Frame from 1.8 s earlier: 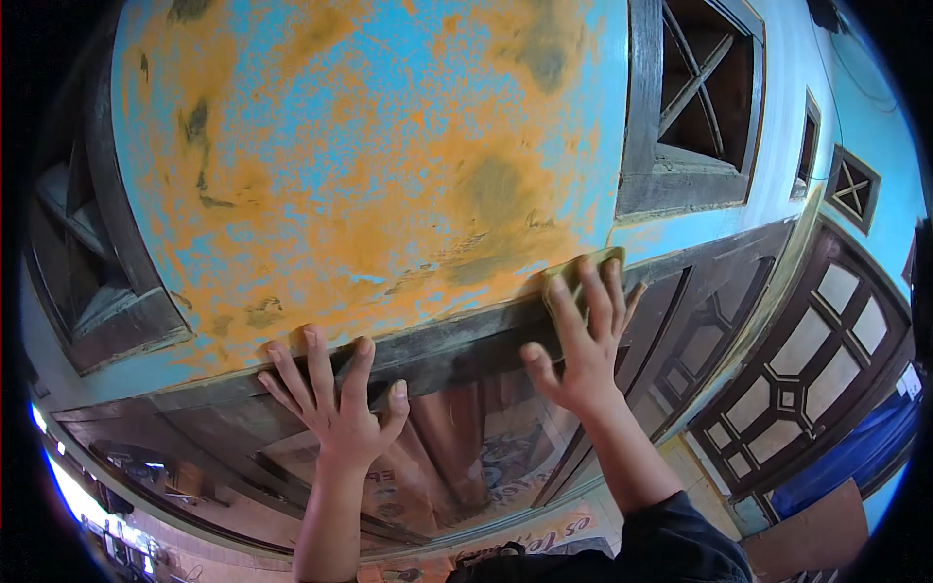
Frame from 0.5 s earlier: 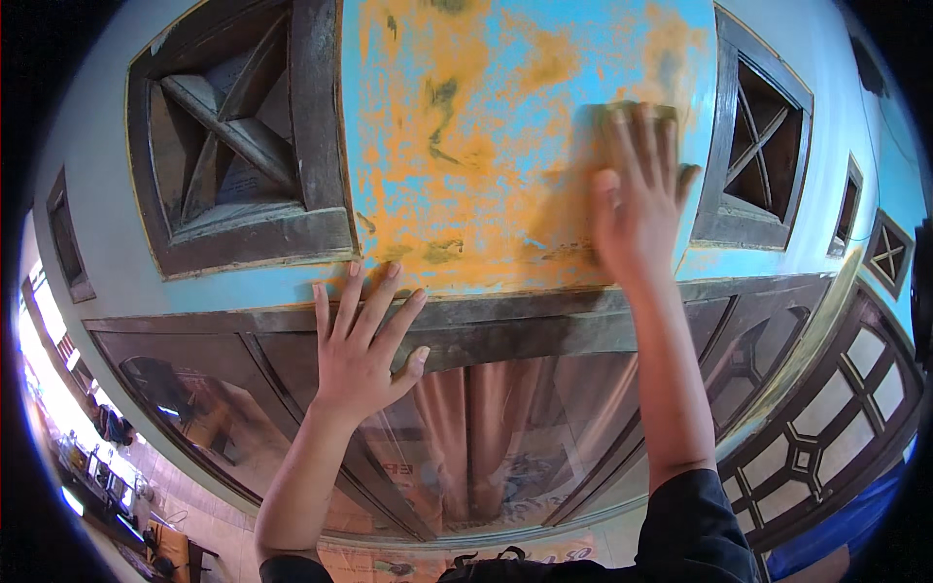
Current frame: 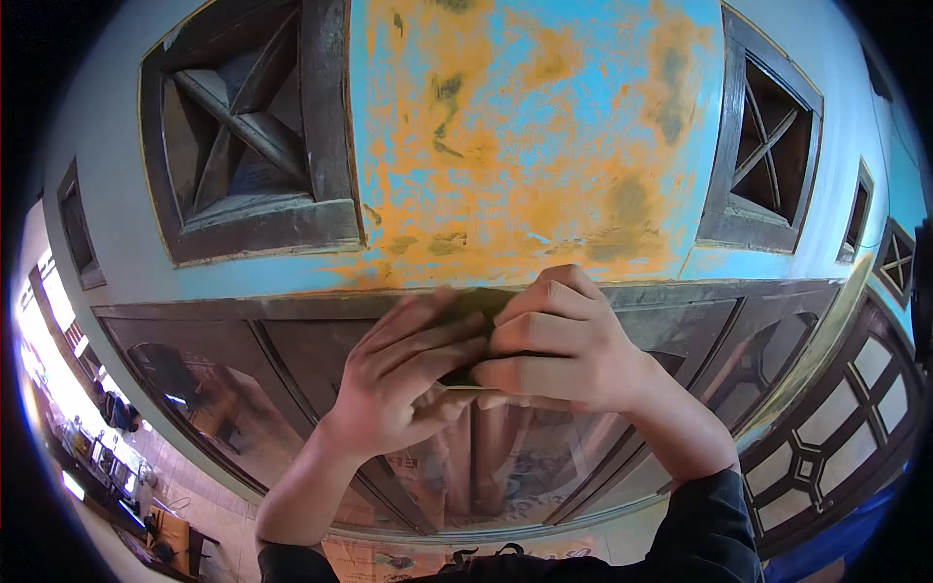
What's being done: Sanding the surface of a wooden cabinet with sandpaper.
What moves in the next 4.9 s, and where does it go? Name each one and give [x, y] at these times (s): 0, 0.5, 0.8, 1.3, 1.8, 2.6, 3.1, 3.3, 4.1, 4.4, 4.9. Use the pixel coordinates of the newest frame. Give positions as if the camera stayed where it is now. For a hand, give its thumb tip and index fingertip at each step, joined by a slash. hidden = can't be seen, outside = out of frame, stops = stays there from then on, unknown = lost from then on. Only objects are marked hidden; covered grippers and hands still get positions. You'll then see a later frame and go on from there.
folded yellow-green sandpaper: [475, 332] [559, 359] [556, 316] hidden hidden [416, 57] [372, 115] [437, 275] [360, 295] [350, 301] [316, 294]
left hand: [462, 379]/[467, 336] [548, 392]/[567, 340] [553, 355]/[571, 278] [415, 29]/outside outside [493, 95]/[472, 20] [434, 184]/[429, 116] [459, 322]/[465, 267] [392, 334]/[375, 287] [386, 331]/[353, 286] [379, 327]/[352, 277]
right hand: [491, 384]/[501, 368] [539, 393]/[587, 318] [595, 324]/[611, 231] [578, 239]/[590, 191] unknown

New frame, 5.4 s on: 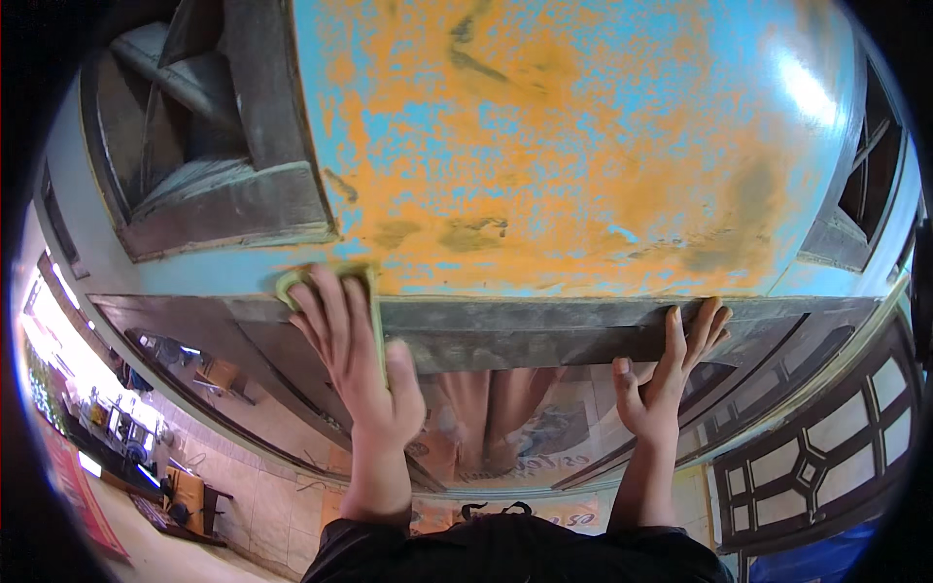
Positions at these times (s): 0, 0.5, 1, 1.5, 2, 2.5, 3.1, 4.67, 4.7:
folded yellow-green sandpaper: [334, 300] [365, 286] [371, 255] [392, 262] [367, 261] [352, 271] [467, 272] [496, 86] [503, 97]
left hand: [382, 332]/[331, 269] [429, 338]/[391, 270] [449, 312]/[405, 237] [462, 326]/[430, 244] [434, 316]/[405, 244] [432, 323]/[415, 257] [492, 311]/[511, 263] [598, 248]/[588, 105] [600, 252]/[589, 113]
right hand: [618, 357]/[668, 305] [610, 351]/[669, 306] [609, 323]/[647, 274] [613, 328]/[651, 275] [621, 332]/[659, 279] unknown

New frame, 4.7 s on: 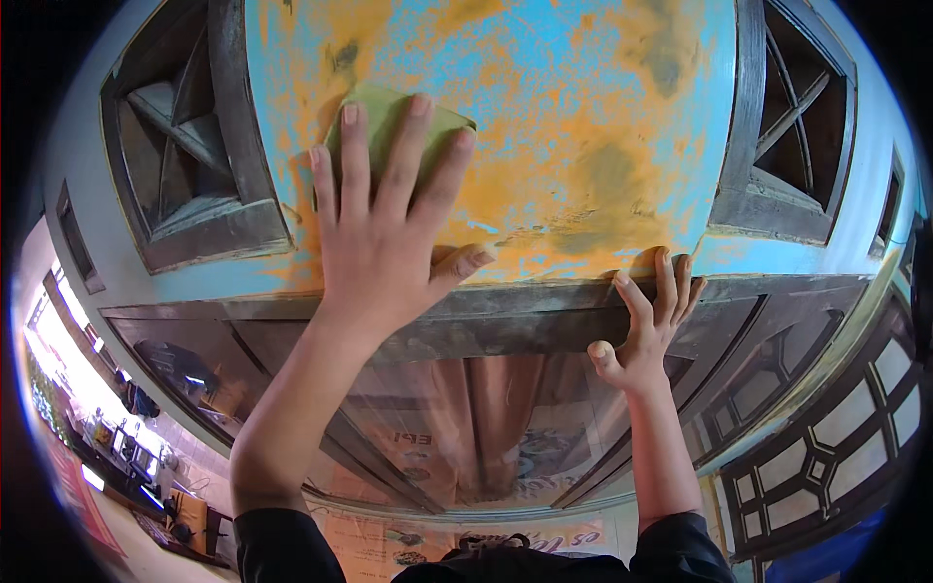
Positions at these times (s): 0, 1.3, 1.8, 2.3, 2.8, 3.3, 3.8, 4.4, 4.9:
folded yellow-green sandpaper: [397, 140] [439, 117] [408, 117] [504, 227] [571, 62] [514, 92] [589, 21] [540, 204] [551, 99]
left hand: [493, 246]/[463, 138] [497, 228]/[498, 123] [445, 186]/[467, 128] [466, 280]/[473, 272] [401, 237]/[400, 157] [399, 232]/[379, 146] [399, 229]/[372, 139] [392, 224]/[368, 139] [390, 223]/[367, 138]

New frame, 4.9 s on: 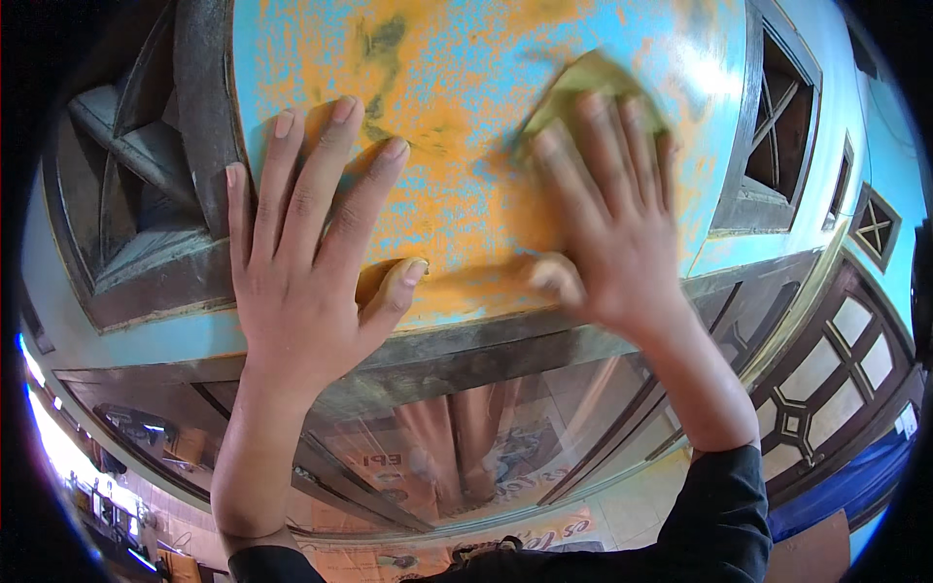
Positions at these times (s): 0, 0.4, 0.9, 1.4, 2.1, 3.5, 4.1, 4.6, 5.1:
folded yellow-green sandpaper: [595, 117] [560, 153] [498, 213] [686, 26] outside hidden [311, 58] [356, 52] [544, 116]
left hand: [411, 255]/[377, 148] [390, 238]/[391, 149] [362, 227]/[377, 141] [386, 240]/[378, 145] [405, 264]/[390, 165] [426, 300]/[425, 202] [422, 343]/[425, 267] [425, 349]/[429, 280] [424, 180]/[420, 71]
right hand: [520, 288]/[523, 159] [519, 304]/[507, 184] [486, 324]/[454, 228] [610, 138]/[602, 47] outside outside [295, 192]/[256, 93] [373, 169]/[339, 81] [550, 184]/[516, 109]

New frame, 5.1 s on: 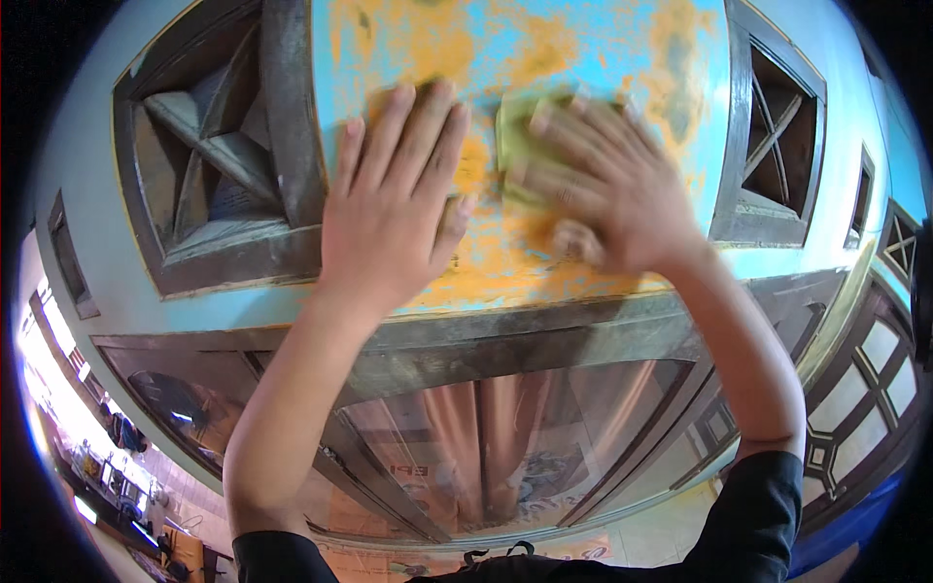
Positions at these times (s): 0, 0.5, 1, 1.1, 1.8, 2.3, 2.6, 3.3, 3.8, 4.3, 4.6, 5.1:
folded yellow-green sandpaper: [551, 146] [566, 130] [592, 89] [669, 46] [563, 71] hidden hidden hidden [568, 245] [449, 133] [361, 294] [293, 304]
left hand: [458, 196]/[454, 111] [472, 146]/[458, 57] [433, 142]/[434, 61] [436, 149]/[433, 67] [570, 160]/[601, 64] unknown
right hand: [557, 201]/[528, 140] [562, 208]/[531, 146] [560, 168]/[543, 96] [597, 91]/[602, 21] [644, 211]/[640, 178] [642, 195]/[648, 139] [644, 195]/[647, 141] [650, 185]/[659, 133] [659, 231]/[671, 180] [658, 260]/[672, 212] [648, 299]/[671, 254] [644, 325]/[682, 275]

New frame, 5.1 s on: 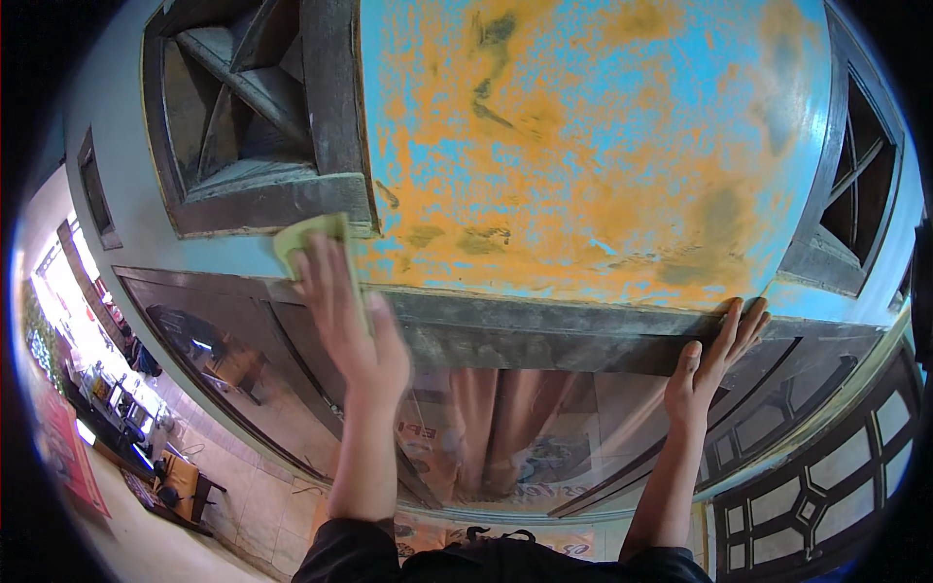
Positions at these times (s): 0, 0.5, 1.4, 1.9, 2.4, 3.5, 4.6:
folded yellow-green sandpaper: [318, 257] [341, 260] [412, 275] [405, 243] [323, 260] [261, 251] [415, 299]
left hand: [380, 297]/[346, 244] [420, 311]/[381, 251] [491, 334]/[436, 262] [489, 316]/[427, 238] [407, 311]/[348, 252] [356, 291]/[281, 239] [475, 361]/[430, 289]

